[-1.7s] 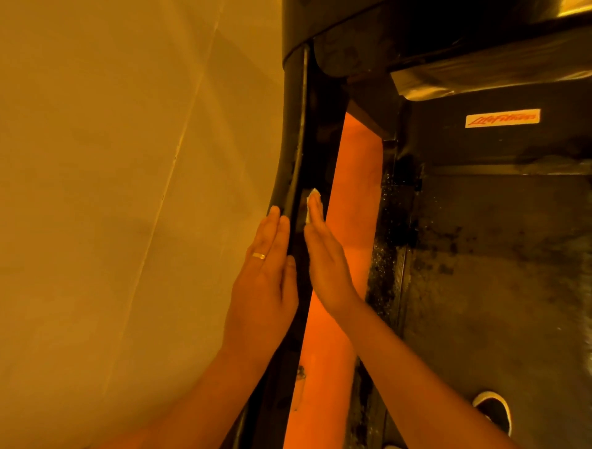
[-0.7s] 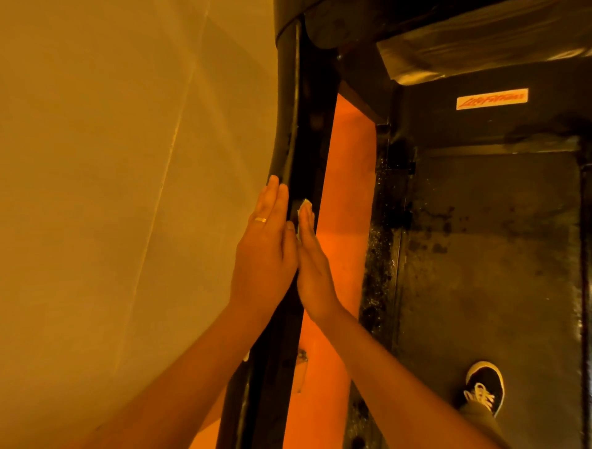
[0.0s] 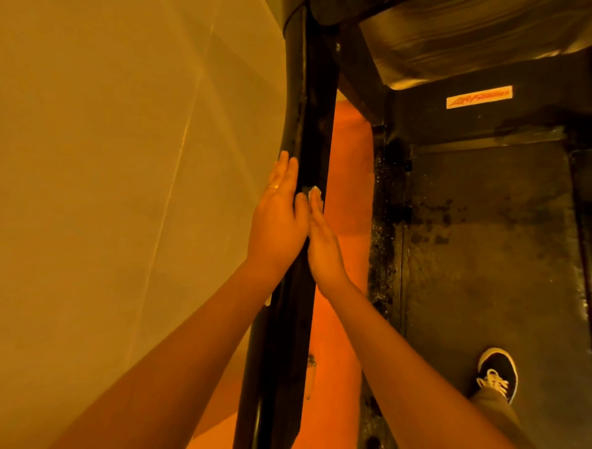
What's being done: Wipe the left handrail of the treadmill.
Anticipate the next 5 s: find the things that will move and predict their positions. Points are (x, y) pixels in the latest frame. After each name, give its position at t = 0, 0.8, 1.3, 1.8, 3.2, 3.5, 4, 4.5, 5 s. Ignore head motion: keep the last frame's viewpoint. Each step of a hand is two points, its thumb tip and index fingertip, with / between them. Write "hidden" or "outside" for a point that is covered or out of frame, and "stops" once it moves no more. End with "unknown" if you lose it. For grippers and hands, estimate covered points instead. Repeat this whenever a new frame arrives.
small white wet wipe: (314, 193) (308, 216) (306, 237) (304, 269) (296, 346) (291, 397) (286, 437) (314, 386) (344, 182)
left hand: (298, 192)/(291, 157) (290, 269)/(281, 228) (290, 268)/(281, 227) (284, 317)/(274, 274) (277, 337)/(268, 298) (277, 339)/(268, 297) (277, 339)/(268, 297) (279, 339)/(271, 296) (300, 196)/(289, 159)
right hand: (307, 208)/(314, 187) (305, 232)/(311, 207) (298, 260)/(307, 232) (296, 294)/(303, 264) (286, 378)/(296, 338) (279, 433)/(290, 391) outside/(287, 433) (317, 403)/(317, 387) (346, 190)/(348, 175)

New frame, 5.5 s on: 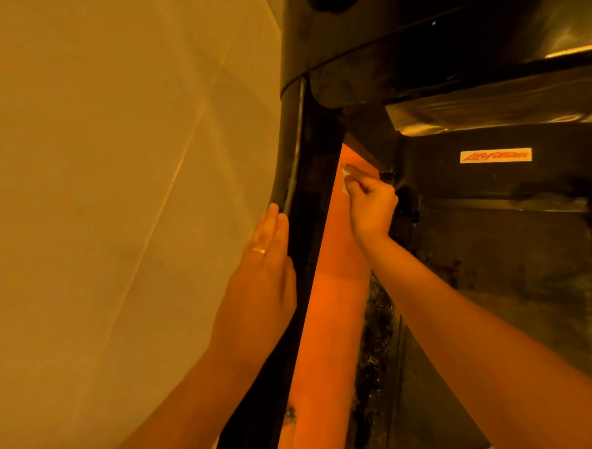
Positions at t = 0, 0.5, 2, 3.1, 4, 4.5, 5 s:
small white wet wipe: (345, 180) (331, 157) (327, 188) (315, 256) (307, 283) (295, 340) (283, 395)
left hand: (287, 253)/(282, 212) (286, 255)/(282, 213) (284, 255)/(281, 212) (284, 253)/(282, 211) (245, 411)/(246, 350) (245, 406)/(245, 351) (238, 429)/(235, 374)
right hand: (348, 178)/(347, 164) (328, 177)/(320, 167) (320, 204)/(329, 185) (303, 279)/(314, 251) (299, 307)/(309, 278) (284, 366)/(296, 331) (269, 427)/(285, 382)

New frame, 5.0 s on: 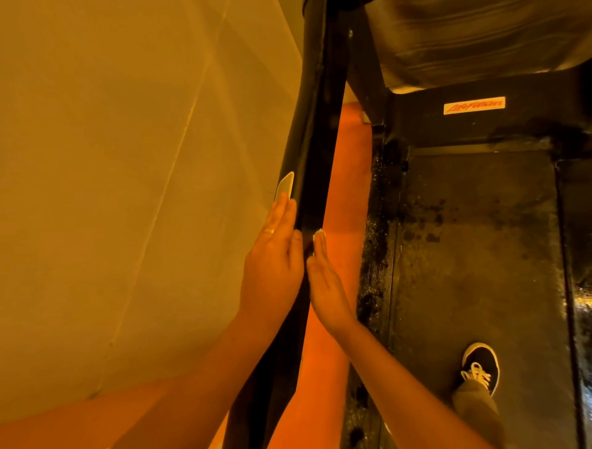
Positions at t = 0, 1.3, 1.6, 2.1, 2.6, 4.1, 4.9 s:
small white wet wipe: (318, 236) (308, 297) (308, 293) (307, 301) (302, 332) (238, 437) outside
left hand: (295, 231)/(290, 195) (285, 303)/(277, 265) (283, 301)/(275, 266) (283, 299)/(277, 266) (267, 381)/(257, 337) outside/(231, 436) outside
right hand: (310, 254)/(318, 231) (299, 321)/(307, 290) (300, 312)/(309, 285) (300, 322)/(307, 293) (299, 354)/(302, 322) (248, 444)/(215, 414) (258, 431)/(217, 410)

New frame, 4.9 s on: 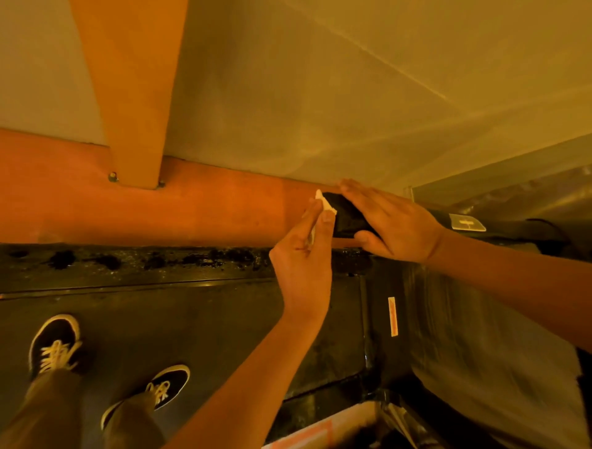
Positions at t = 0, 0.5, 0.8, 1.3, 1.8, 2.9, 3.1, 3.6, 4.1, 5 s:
small white wet wipe: (324, 204) (324, 189) (318, 197) (306, 209) (341, 205) (330, 201) (315, 195) (299, 227) (216, 241) outside
left hand: (327, 213)/(315, 198) (320, 199)/(333, 193) (316, 210)/(320, 190) (301, 217)/(303, 207) (339, 224)/(334, 205) (329, 217)/(326, 196) (309, 207)/(313, 192) (294, 226)/(300, 220) (205, 231)/(208, 215) outside
right hand: (348, 227)/(343, 180) (348, 225)/(344, 178) (348, 225)/(344, 177) (349, 225)/(344, 178) (349, 226)/(344, 179) (350, 226)/(346, 181) (350, 225)/(345, 181) (349, 223)/(346, 180) (326, 221)/(320, 195) (26, 300)/(36, 283)

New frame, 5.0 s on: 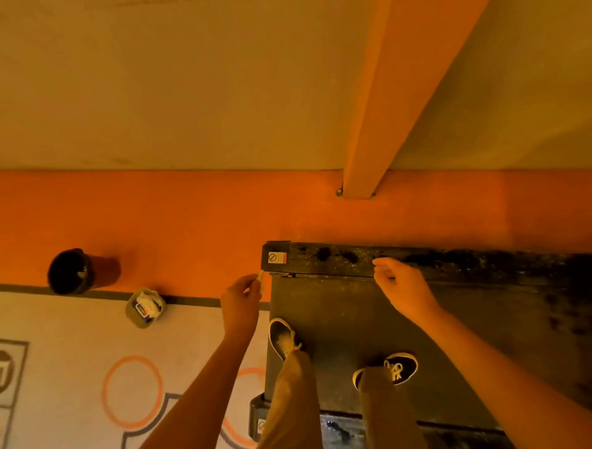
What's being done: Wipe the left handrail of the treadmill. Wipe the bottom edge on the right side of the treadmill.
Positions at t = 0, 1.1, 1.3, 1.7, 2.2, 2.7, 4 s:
small white wet wipe: (260, 276) (265, 255) (266, 249) (265, 253) (264, 257) (263, 261) (269, 264)
left hand: (255, 282)/(261, 277) (262, 256)/(263, 254) (263, 252)/(264, 249) (269, 253)/(267, 243) (273, 269)/(266, 258) (273, 269)/(267, 258) (281, 274)/(275, 261)
right hand: (376, 272)/(373, 262) (314, 264)/(312, 254) (316, 261)/(317, 249) stops

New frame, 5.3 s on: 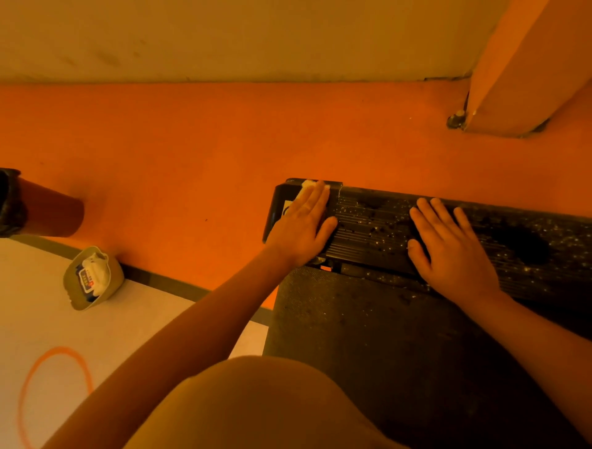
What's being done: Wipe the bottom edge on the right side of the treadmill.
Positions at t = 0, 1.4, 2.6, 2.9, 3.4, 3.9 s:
small white wet wipe: (308, 187) (287, 225) (320, 216) (326, 188) (321, 222) (320, 230)
left hand: (334, 217)/(324, 186) (313, 254)/(304, 222) (338, 244)/(334, 214) (349, 214)/(341, 186) (348, 256)/(338, 220) (293, 227)/(283, 202)
right hand: (413, 240)/(419, 208) (413, 240)/(419, 208) (413, 239)/(419, 209) (413, 239)/(418, 208) (412, 239)/(418, 208) (331, 260)/(328, 227)

